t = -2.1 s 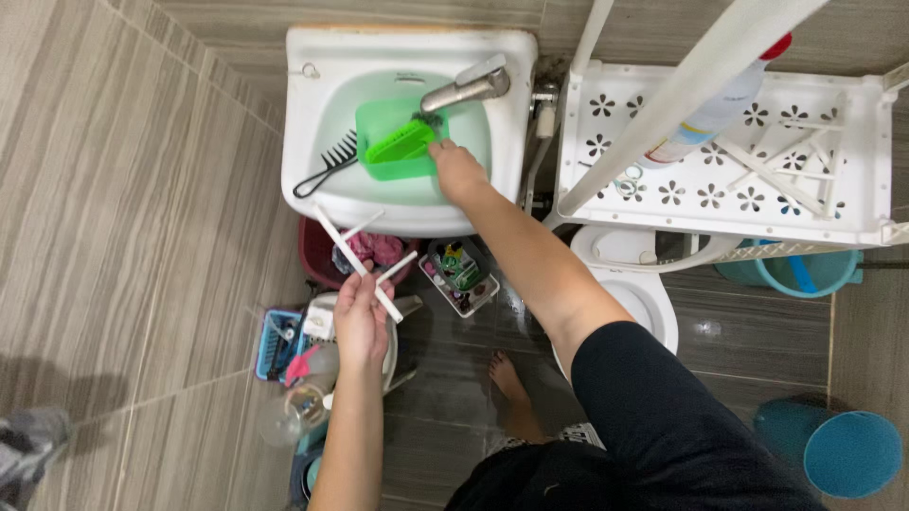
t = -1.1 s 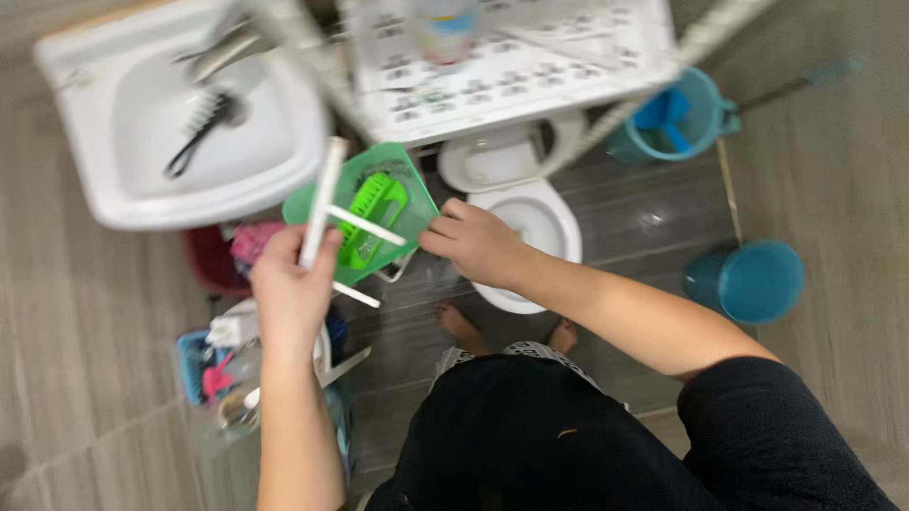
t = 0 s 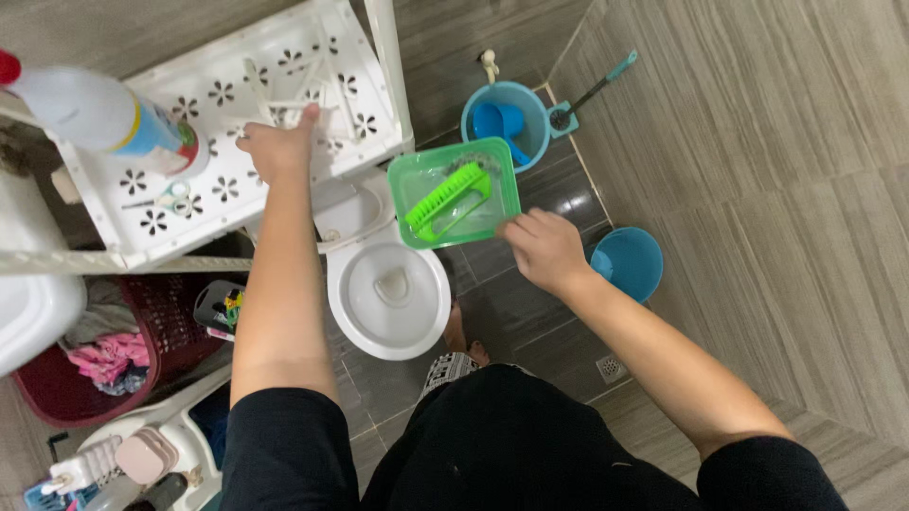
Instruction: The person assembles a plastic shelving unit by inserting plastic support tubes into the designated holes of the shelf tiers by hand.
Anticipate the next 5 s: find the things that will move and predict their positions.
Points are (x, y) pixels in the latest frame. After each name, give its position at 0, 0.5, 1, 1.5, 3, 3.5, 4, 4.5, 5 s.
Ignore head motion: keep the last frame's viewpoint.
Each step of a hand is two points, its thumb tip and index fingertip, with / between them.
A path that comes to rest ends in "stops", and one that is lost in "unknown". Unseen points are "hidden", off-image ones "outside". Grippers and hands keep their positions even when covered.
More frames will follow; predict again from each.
green plastic tub with scrub brush: (454, 193) (442, 184) (451, 178) (449, 176) (595, 156) (637, 129) (623, 54) (608, 26) (606, 23)
bunch of white plastic shelf supports: (320, 82) (320, 82) (317, 82) (302, 98) (461, 201) (652, 103) outside outside outside
gray-green scouring pad: (476, 165) (456, 153) (465, 146) (461, 146) (612, 125) hidden hidden hidden hidden
left hand: (318, 110)/(251, 129) (357, 108)/(252, 101) (350, 131)/(265, 102) (325, 131)/(231, 109) (464, 243)/(379, 225) (625, 161)/(565, 124) (628, 66)/(576, 9) (588, 22)/outside (588, 10)/outside
right hand: (514, 240)/(503, 234) (504, 219)/(493, 215) (513, 207)/(501, 203) (510, 206)/(499, 202) (646, 191)/(642, 186) (682, 167)/(678, 161) (665, 95)/(658, 85) (651, 60)/(646, 54) (649, 54)/(645, 48)

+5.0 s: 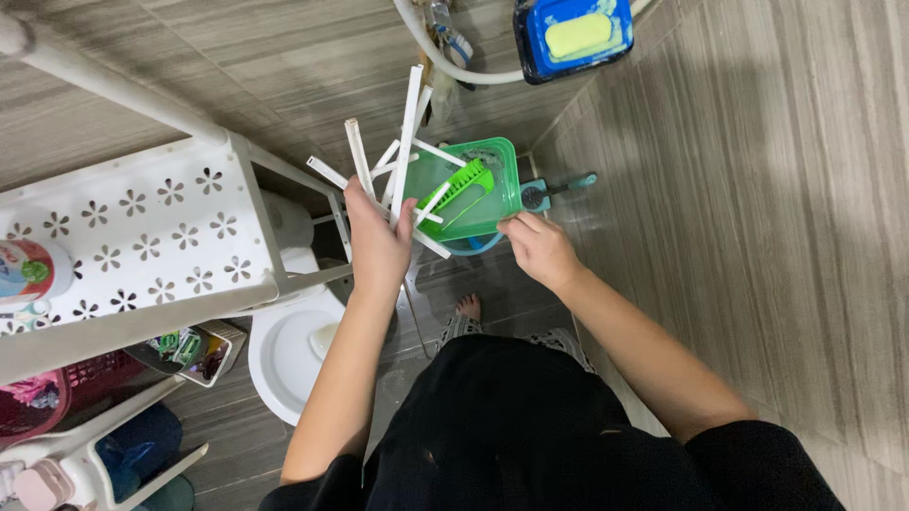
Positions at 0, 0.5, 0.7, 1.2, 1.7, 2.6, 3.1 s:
green plastic tub with scrub brush: (463, 190) (471, 190) (479, 200) (532, 243) (512, 280) (458, 225) (448, 231)
bunch of white plastic shelf supports: (389, 176) (392, 181) (401, 195) (438, 250) (445, 292) (419, 248) (406, 253)
left hand: (412, 200)/(361, 171) (416, 203)/(366, 175) (424, 218)/(375, 195) (465, 268)/(440, 265) (453, 299)/(445, 289) (422, 250)/(422, 255) (409, 258)/(408, 262)
right hand: (510, 232)/(502, 227) (515, 232)/(506, 226) (523, 241)/(515, 237) (575, 267)/(567, 264) (557, 298)/(547, 294) (496, 250)/(486, 245) (494, 233)/(489, 215)

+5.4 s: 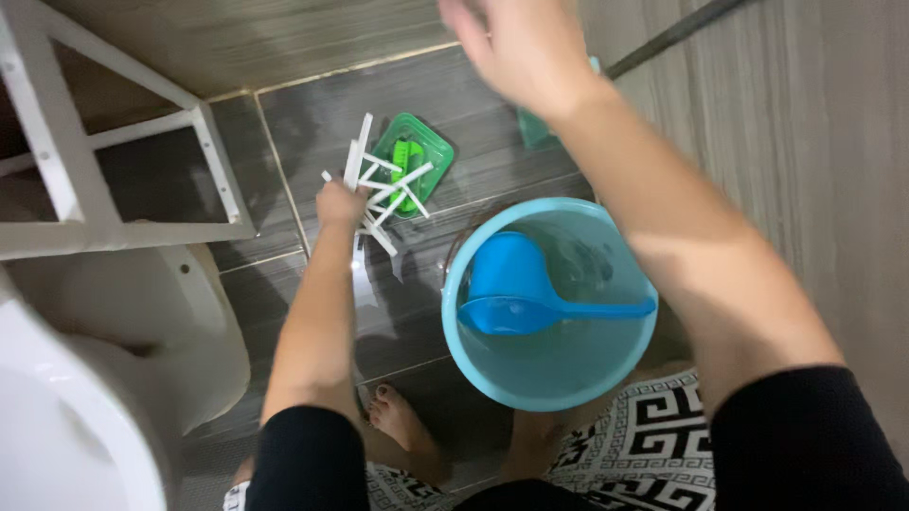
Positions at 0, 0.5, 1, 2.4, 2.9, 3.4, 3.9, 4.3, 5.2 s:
bunch of white plastic shelf supports: (372, 187) (449, 12) outside (415, 45) (408, 65) (407, 76) (353, 133) (362, 139) (362, 139)
gray-green scouring pad: hidden hidden hidden hidden hidden hidden hidden (427, 199) (419, 101)
left hand: (367, 184)/(347, 187) (449, 38)/(435, 18) outside (400, 36)/(393, 28) (423, 52)/(421, 35) (401, 92)/(386, 57) (353, 150)/(314, 126) (418, 211)/(418, 201) (324, 166)/(314, 162)

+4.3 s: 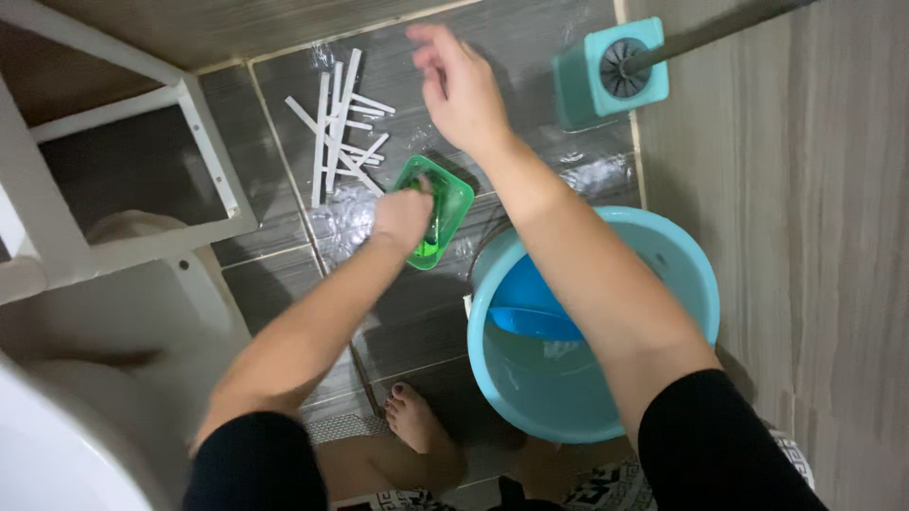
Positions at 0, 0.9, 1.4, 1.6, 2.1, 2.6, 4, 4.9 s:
white plastic two-pronged shelf support: hidden hidden (330, 107) (365, 100) (428, 64) (429, 68) (469, 69) (463, 94)
gray-green scouring pad: (423, 182) (410, 77) (423, 67) (384, 100) (409, 90) (412, 104) (492, 18) (470, 108)
left hand: (412, 195)/(413, 183) (308, 147)/(297, 142) (330, 163)/(311, 155) (365, 175)/(349, 154) (426, 169)/(421, 142) (424, 172)/(413, 136) (455, 159)/(456, 114) (460, 227)/(456, 178)
right hand: (431, 69)/(414, 27) (399, 79)/(405, 90) (432, 73)/(414, 48) (421, 115)/(387, 79) (445, 121)/(397, 74) (445, 129)/(405, 73) outside (451, 91)/(458, 53)

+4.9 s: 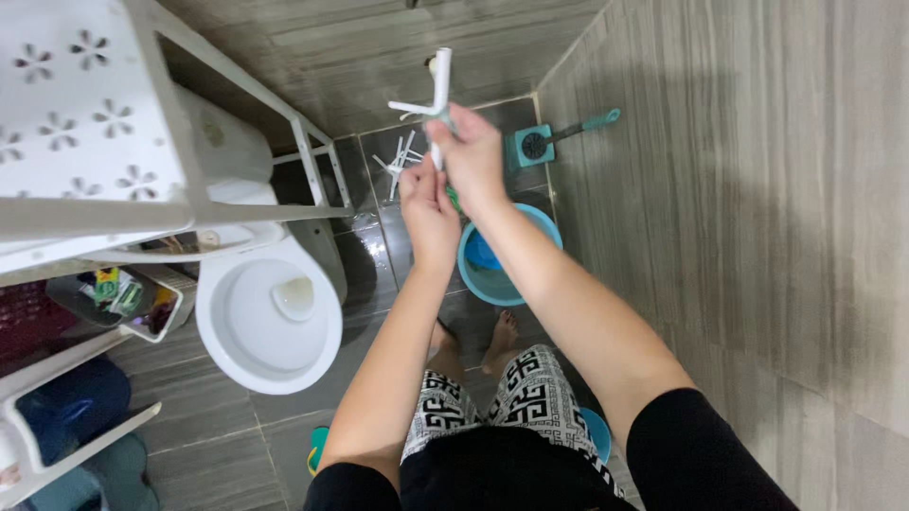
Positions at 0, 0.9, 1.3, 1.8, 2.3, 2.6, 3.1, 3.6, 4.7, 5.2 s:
white plastic two-pronged shelf support: (440, 108) (482, 118) (470, 82) (461, 78) (407, 65) (424, 61) (416, 48) (400, 50) (374, 81) (387, 75)
gray-green scouring pad: (446, 125) (494, 136) (485, 84) (479, 85) (497, 83) (443, 134) (482, 155) hidden (461, 106) (474, 104)
left hand: (440, 179)/(438, 149) (462, 165)/(482, 172) (462, 130)/(481, 137) (449, 118)/(463, 127) (409, 105)/(432, 113) (416, 98)/(441, 95) (411, 79)/(435, 88) (427, 70)/(427, 67) (386, 80)/(406, 68) (444, 110)/(439, 83)
right hand: (436, 114)/(440, 100) (496, 128)/(495, 141) (492, 103)/(492, 90) (474, 93)/(465, 93) (522, 53)/(491, 57) (436, 141)/(430, 127) (461, 128)/(476, 151) (450, 108)/(452, 108) (469, 118)/(451, 75) (492, 111)/(468, 53)

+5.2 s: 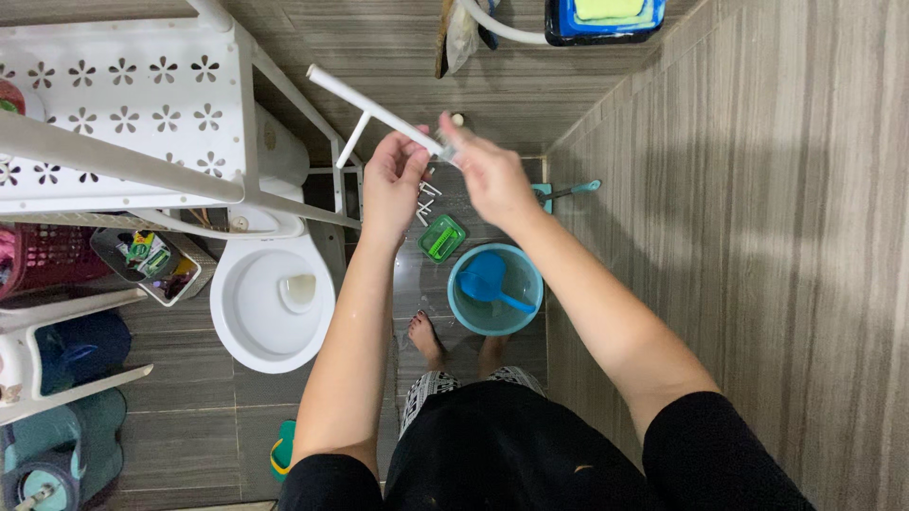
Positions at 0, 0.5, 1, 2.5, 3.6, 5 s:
white plastic two-pronged shelf support: (384, 116) (414, 120) (438, 138) (383, 192) (406, 180) (393, 174)
gray-green scouring pad: (449, 150) (428, 130) (434, 114) (426, 189) (427, 190) (397, 151)
left hand: (427, 151)/(426, 129) (444, 173)/(445, 162) (453, 185)/(457, 170) (364, 198)/(364, 173) (403, 204)/(401, 200) (372, 199)/(378, 190)
right hand: (464, 158)/(447, 111) (432, 144)/(417, 107) (428, 119)/(416, 99) (420, 189)/(436, 192) (425, 195)/(432, 179) (404, 163)/(404, 154)

